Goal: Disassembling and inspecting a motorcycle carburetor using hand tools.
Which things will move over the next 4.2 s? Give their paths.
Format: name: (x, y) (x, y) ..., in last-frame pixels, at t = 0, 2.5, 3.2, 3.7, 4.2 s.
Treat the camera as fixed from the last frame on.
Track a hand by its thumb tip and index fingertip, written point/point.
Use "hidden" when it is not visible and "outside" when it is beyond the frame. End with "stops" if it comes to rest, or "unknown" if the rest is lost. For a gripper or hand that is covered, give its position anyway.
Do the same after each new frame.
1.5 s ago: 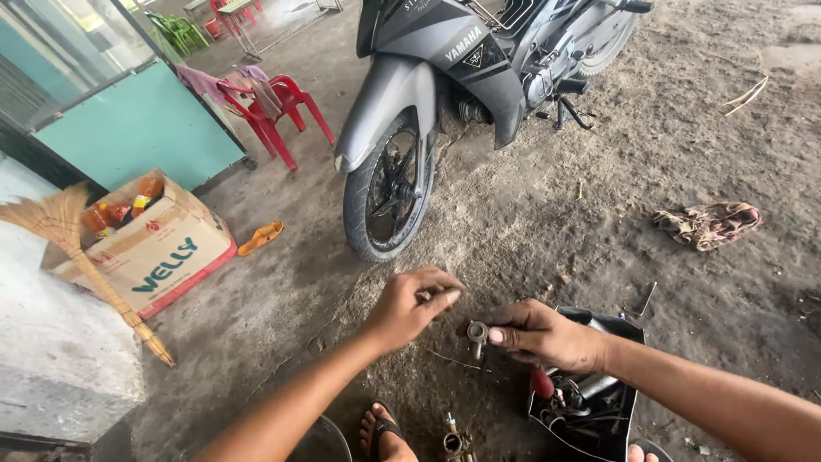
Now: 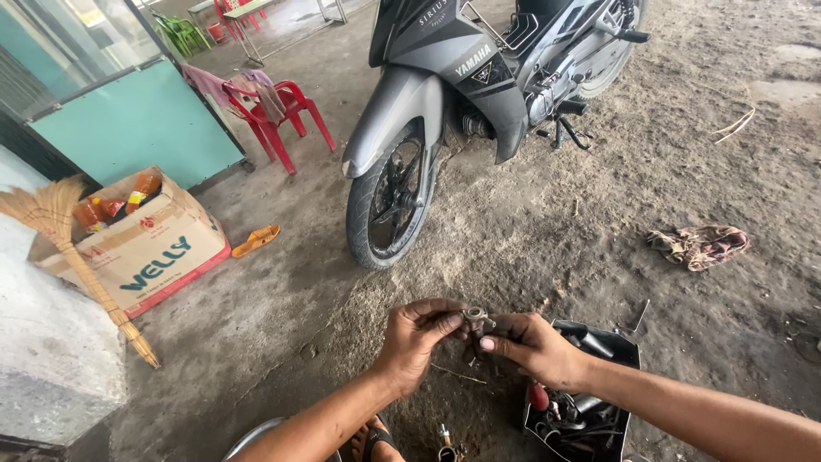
black elbow hose with metal fitting: (476, 321) hidden hidden (483, 355) (479, 336)

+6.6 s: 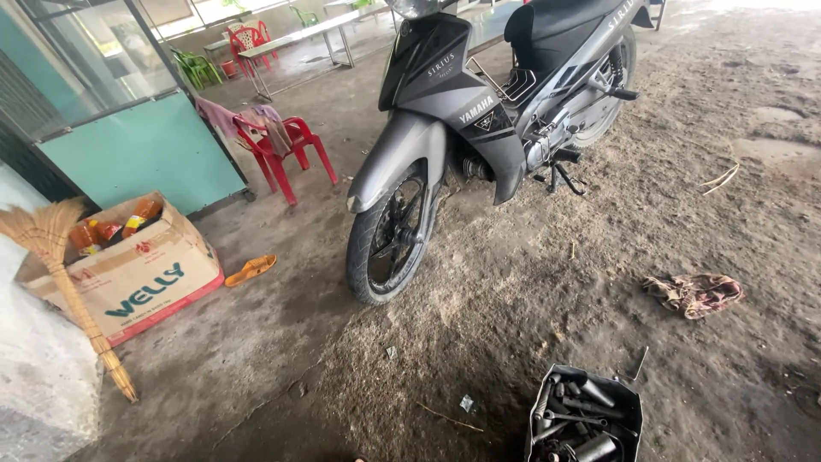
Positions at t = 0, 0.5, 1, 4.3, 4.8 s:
black elbow hose with metal fitting: hidden (526, 386) (490, 385) hidden hidden

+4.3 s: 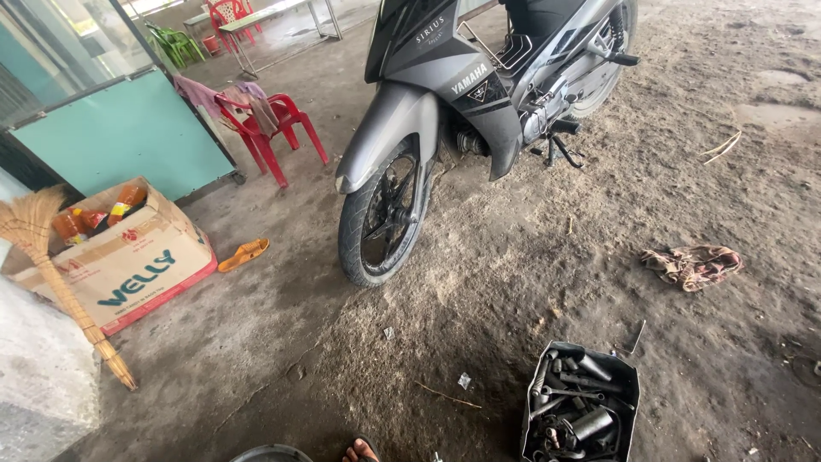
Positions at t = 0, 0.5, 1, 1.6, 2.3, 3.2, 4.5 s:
black elbow hose with metal fitting: hidden hidden hidden (485, 357) (515, 424) (476, 311) (473, 344)
red-handled screwdriver: hidden hidden hidden (559, 429) (520, 371) (545, 350) (513, 395)

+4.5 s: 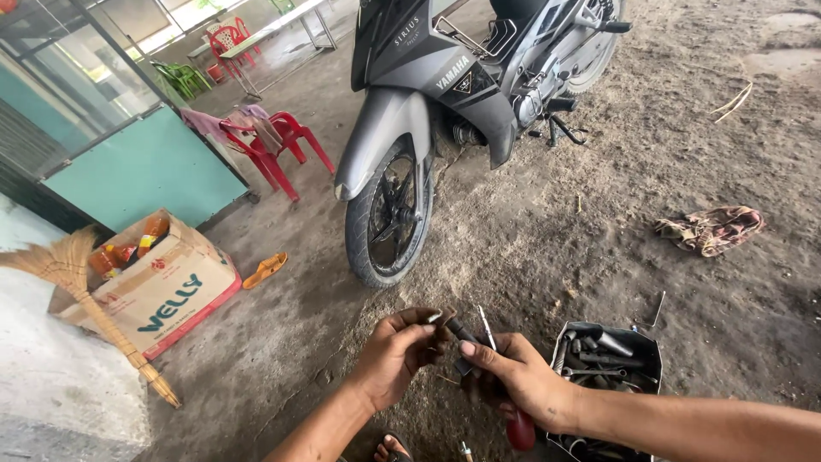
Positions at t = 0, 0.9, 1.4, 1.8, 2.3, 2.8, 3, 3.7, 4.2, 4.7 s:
black elbow hose with metal fitting: (463, 336) (460, 336) (460, 335) (448, 344) (454, 342) (467, 350) (467, 352) (441, 349) (416, 350) (442, 347)
red-handled screwdriver: (505, 382) (506, 385) (506, 377) (504, 361) (492, 352) (500, 366) (500, 365) (495, 367) (496, 369) (503, 352)
left hand: (434, 329)/(442, 315) (425, 328)/(434, 313) (423, 329)/(436, 318) (430, 322)/(447, 348) (419, 317)/(434, 357) (454, 341)/(468, 359) (453, 341)/(470, 356) (420, 320)/(435, 342) (407, 318)/(428, 339) (421, 325)/(438, 352)
right hand: (467, 349)/(471, 378) (474, 326)/(488, 376) (475, 326)/(480, 365) (467, 355)/(466, 359) (467, 361)/(460, 352) (472, 355)/(449, 313) (471, 355)/(452, 312) (457, 395)/(452, 378) (456, 386)/(445, 375) (464, 356)/(459, 340)

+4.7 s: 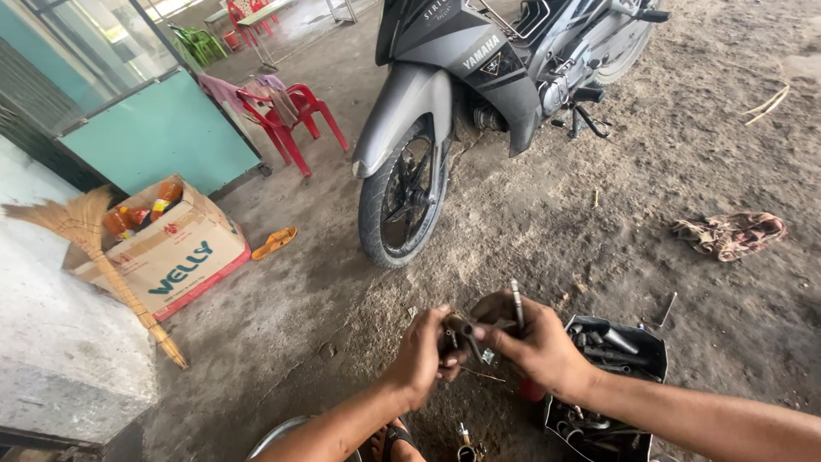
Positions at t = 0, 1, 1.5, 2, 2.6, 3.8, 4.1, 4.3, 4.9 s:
black elbow hose with metal fitting: (462, 331) (466, 335) (472, 336) (472, 334) (487, 340) (507, 313) (516, 317) (525, 313) (533, 290)
red-handled screwdriver: (525, 340) (523, 346) (526, 342) (527, 342) (533, 348) (544, 342) (548, 344) (553, 339) (561, 321)
metal carburetor body: (467, 450) (467, 450) (467, 450) (467, 450) (467, 450) (467, 450) (467, 450) (487, 454) (526, 398)
left hand: (442, 307)/(457, 335) (449, 313)/(465, 341) (448, 312)/(471, 341) (450, 312)/(467, 342) (458, 315)/(465, 344) (459, 400)/(436, 404) (481, 458)/(454, 449) (489, 450)/(461, 454) (496, 371)/(499, 384)
right hand: (483, 341)/(479, 325) (486, 337)/(477, 335) (483, 342)/(477, 336) (484, 343)/(477, 336) (490, 344)/(478, 333) (504, 323)/(509, 324) (506, 331)/(504, 330) (510, 332)/(509, 328) (519, 308)/(516, 298)

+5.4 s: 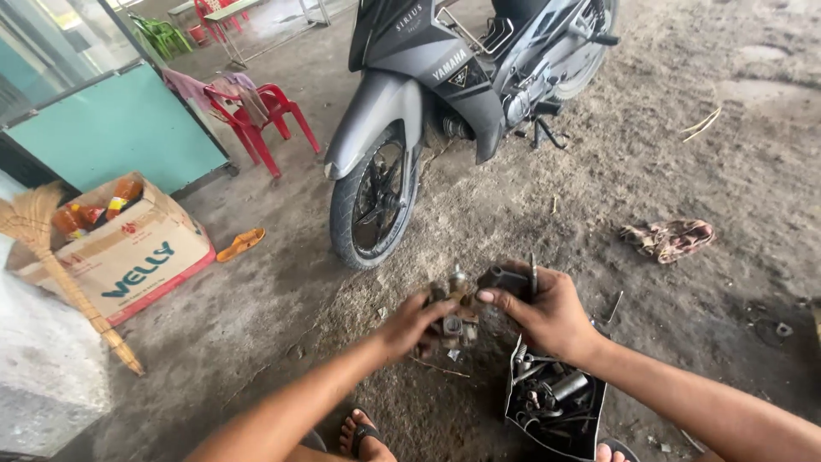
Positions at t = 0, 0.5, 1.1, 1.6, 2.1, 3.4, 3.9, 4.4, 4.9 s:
black elbow hose with metal fitting: (500, 278) (464, 312) (461, 324) (460, 317) (463, 315) (455, 295) (427, 264) (427, 258) (436, 272)
red-handled screwdriver: (534, 290) (489, 310) (481, 319) (484, 312) (483, 310) (492, 295) (464, 377) (458, 361) (475, 344)
metal carburetor body: (454, 312) (381, 329) (370, 331) (375, 332) (387, 334) (400, 329) (390, 308) (402, 304) (386, 314)
left hand: (460, 302)/(460, 308) (442, 313)/(453, 335) (442, 319)/(456, 335) (443, 318)/(458, 336) (449, 318)/(462, 336) (442, 310)/(471, 314) (422, 288)/(449, 287) (426, 285)/(450, 294) (430, 295)/(447, 306)
right hand: (484, 304)/(487, 289) (456, 335)/(450, 320) (453, 353)/(443, 333) (457, 349)/(451, 328) (460, 346)/(453, 325) (465, 334)/(465, 289) (460, 357)/(432, 335) (464, 347)/(453, 336) (469, 353)/(453, 337)

